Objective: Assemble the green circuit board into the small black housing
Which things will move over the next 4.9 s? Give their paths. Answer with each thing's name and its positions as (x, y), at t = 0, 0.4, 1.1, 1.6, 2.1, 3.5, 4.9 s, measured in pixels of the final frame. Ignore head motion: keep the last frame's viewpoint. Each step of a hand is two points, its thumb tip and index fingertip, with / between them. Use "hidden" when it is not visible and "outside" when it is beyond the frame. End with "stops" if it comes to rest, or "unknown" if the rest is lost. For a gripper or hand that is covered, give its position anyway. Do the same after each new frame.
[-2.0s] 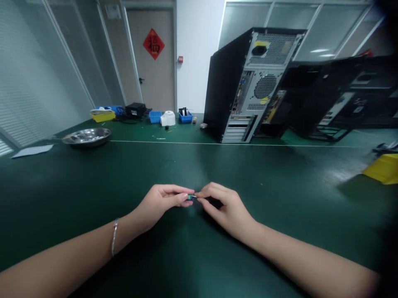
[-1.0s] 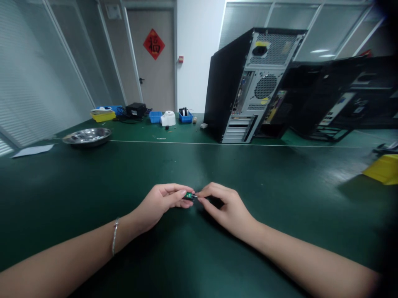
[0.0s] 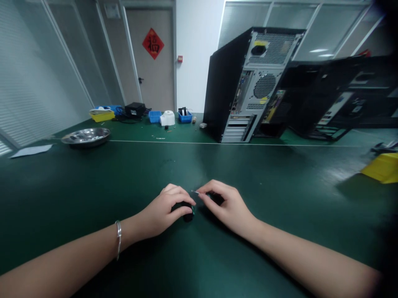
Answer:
small black housing: (188, 214) (187, 213) (188, 210) (188, 204) (190, 199) (191, 205) (188, 198)
green circuit board: (193, 210) (195, 212) (196, 213) (197, 205) (200, 199) hidden (188, 197)
small screwdriver: (197, 193) (198, 196) (198, 201) (198, 200) (202, 196) (198, 204) (201, 197)
left hand: (193, 210)/(197, 208) (192, 208)/(193, 205) (195, 223)/(191, 207) (193, 216)/(196, 199) (193, 212)/(194, 191) (194, 204)/(195, 194) (193, 203)/(196, 193)
right hand: (200, 194)/(196, 196) (200, 199)/(193, 198) (197, 220)/(196, 210) (198, 211)/(196, 203) (198, 204)/(198, 198) (196, 208)/(192, 200) (200, 200)/(197, 197)

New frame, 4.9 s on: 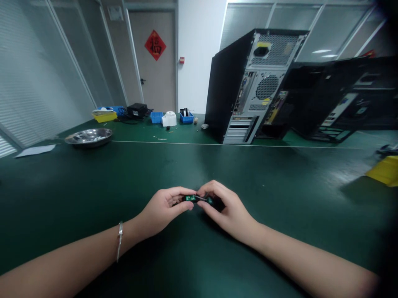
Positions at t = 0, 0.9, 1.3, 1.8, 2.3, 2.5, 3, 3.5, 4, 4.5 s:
small black housing: (190, 199) (187, 198) (188, 200) (189, 200) (190, 201) (190, 201) (189, 199) (184, 193) (190, 191) (193, 194)
left hand: (195, 205)/(198, 195) (192, 202)/(195, 195) (193, 205)/(195, 195) (194, 207)/(196, 196) (195, 207)/(197, 196) (195, 208)/(197, 197) (194, 205)/(196, 195) (189, 198)/(184, 190) (191, 197)/(194, 188) (192, 198)/(196, 189)

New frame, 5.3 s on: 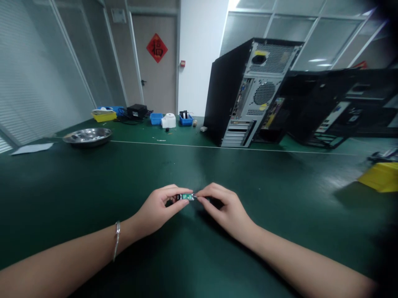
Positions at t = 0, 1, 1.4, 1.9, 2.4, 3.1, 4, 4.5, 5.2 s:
small screwdriver: (196, 196) (197, 197) (197, 198) (197, 199) (195, 198) (195, 199) (193, 199) (193, 199) (190, 203)
left hand: (188, 201)/(193, 193) (188, 203)/(195, 195) (188, 203)/(195, 196) (189, 204)/(196, 198) (189, 203)/(195, 196) (189, 204)/(195, 196) (187, 204)/(193, 196) (188, 203)/(193, 196) (184, 195)/(184, 186)
right hand: (200, 198)/(194, 199) (200, 199)/(194, 200) (199, 199)/(194, 200) (199, 200)/(194, 201) (198, 198)/(193, 200) (198, 198)/(193, 200) (197, 199)/(192, 202) (197, 201)/(192, 202) (195, 205)/(189, 205)

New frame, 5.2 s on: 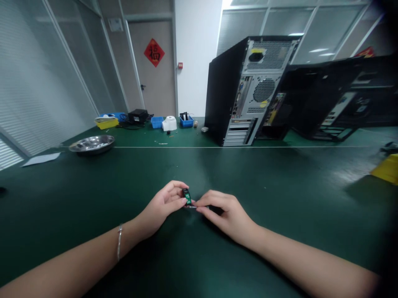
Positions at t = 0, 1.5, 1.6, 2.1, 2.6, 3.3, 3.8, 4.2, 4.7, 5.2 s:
small screwdriver: (194, 207) (199, 201) stops
left hand: (188, 199)/(188, 190) (192, 206)/(196, 198) (192, 205)/(196, 198) (192, 204)/(196, 198) (194, 208)/(196, 200) stops
right hand: (199, 209)/(193, 209) (203, 201)/(199, 203) stops

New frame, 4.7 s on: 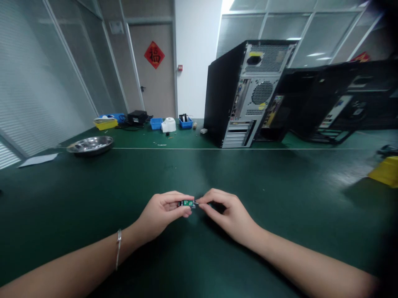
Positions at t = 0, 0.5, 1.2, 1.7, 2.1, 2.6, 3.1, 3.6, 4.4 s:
left hand: (191, 210)/(195, 200) (192, 209)/(195, 201) (192, 208)/(195, 200) (189, 202)/(193, 194) (190, 203)/(194, 197) (191, 209)/(195, 201) stops

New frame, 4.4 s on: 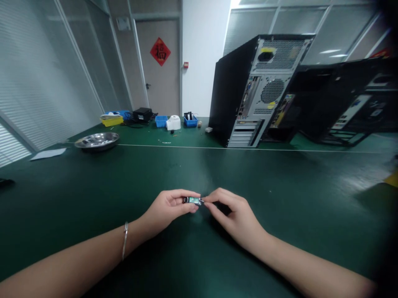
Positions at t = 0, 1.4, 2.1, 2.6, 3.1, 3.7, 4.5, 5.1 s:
left hand: (198, 207)/(200, 196) (196, 201)/(200, 199) (195, 200)/(200, 200) (194, 201)/(201, 200) (193, 202)/(199, 192) (197, 212)/(198, 205) stops

